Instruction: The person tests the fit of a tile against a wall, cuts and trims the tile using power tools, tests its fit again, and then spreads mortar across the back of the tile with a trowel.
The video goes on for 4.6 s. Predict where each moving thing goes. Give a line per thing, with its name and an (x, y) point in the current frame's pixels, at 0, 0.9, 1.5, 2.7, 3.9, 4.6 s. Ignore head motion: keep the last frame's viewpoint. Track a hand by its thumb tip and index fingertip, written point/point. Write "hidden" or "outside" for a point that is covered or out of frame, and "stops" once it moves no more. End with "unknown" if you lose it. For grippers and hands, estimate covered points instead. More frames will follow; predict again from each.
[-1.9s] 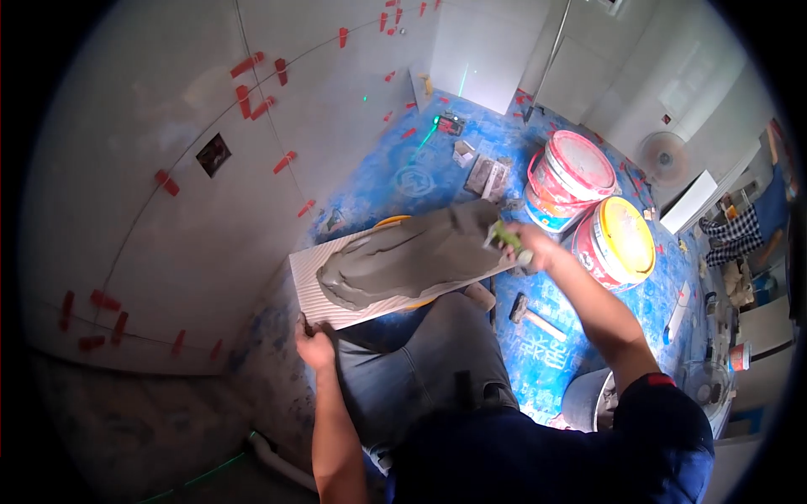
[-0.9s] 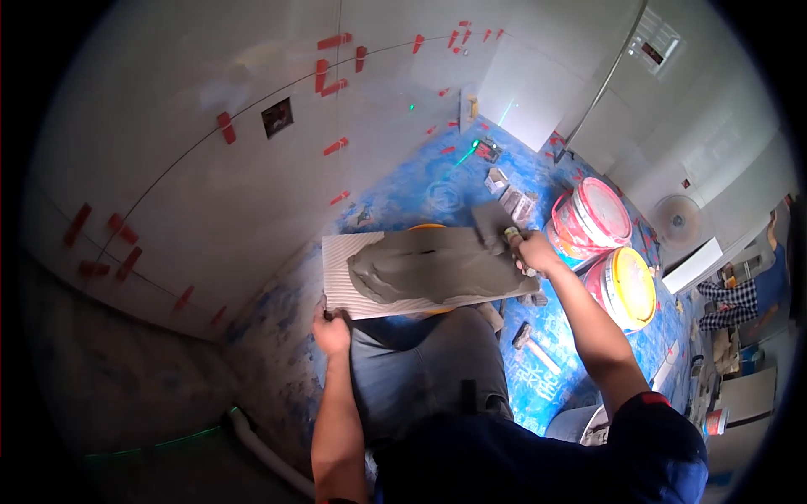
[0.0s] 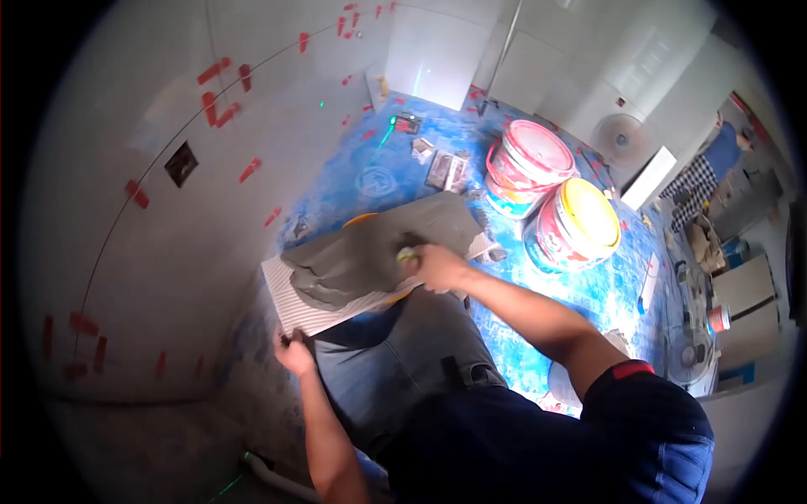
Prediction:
green-handled trowel: (403, 248) (482, 241) (488, 225) (511, 255) (391, 304) (355, 348)
left hand: (297, 331)/(284, 320) (287, 328)/(283, 318) (286, 328)/(282, 320) (283, 321)/(286, 321) (292, 344)/(282, 320) (262, 343)/(282, 333)
right hand: (409, 260)/(420, 266) (488, 257)/(494, 256) (498, 229)/(495, 244) (526, 275)/(526, 287) (429, 313)/(439, 317) (384, 347)/(408, 348)

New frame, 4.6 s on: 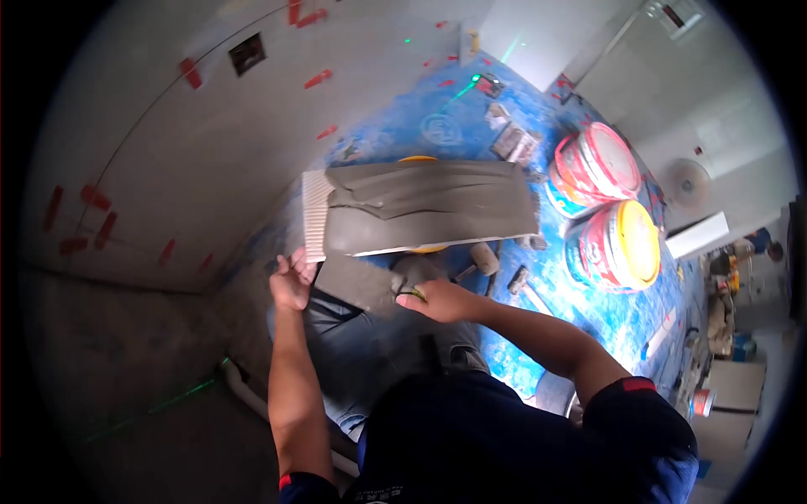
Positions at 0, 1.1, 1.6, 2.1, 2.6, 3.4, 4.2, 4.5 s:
green-handled trowel: (375, 287) (389, 213) (353, 223) (287, 254) (286, 233) (369, 149) (358, 224) (350, 255)
left hand: (279, 253)/(302, 249) (288, 255)/(300, 248) (287, 259)/(303, 252) (311, 284)/(308, 261) (312, 286)/(307, 259) (313, 285)/(305, 257) (302, 275)/(304, 256) (290, 269)/(298, 258)
right hand: (405, 296)/(427, 305) (400, 228)/(423, 222) (369, 221)/(395, 242) (314, 230)/(323, 257) (299, 232)/(319, 248) (374, 157)/(394, 164) (375, 204)/(378, 225) (385, 258)/(399, 270)

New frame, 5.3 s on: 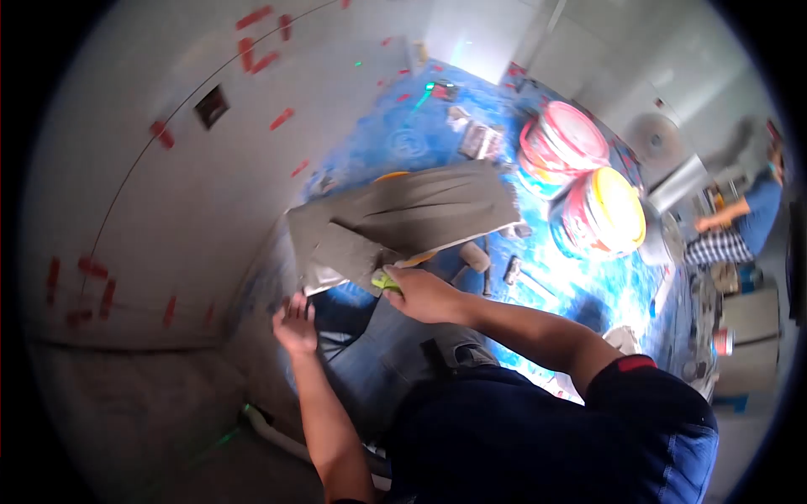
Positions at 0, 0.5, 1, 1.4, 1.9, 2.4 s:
green-handled trowel: (361, 262) (521, 216) (396, 239) (507, 201) (653, 298) hidden
left hand: (279, 309)/(287, 296) (279, 305)/(290, 295) (280, 308)/(291, 297) (282, 304)/(291, 295) (282, 304)/(296, 295) (294, 294)/(302, 298)
right hand: (394, 292)/(396, 271) (534, 226)/(528, 230) (415, 263)/(416, 256) (516, 209)/(513, 219) (657, 308)/(657, 309) (570, 279)/(567, 282)

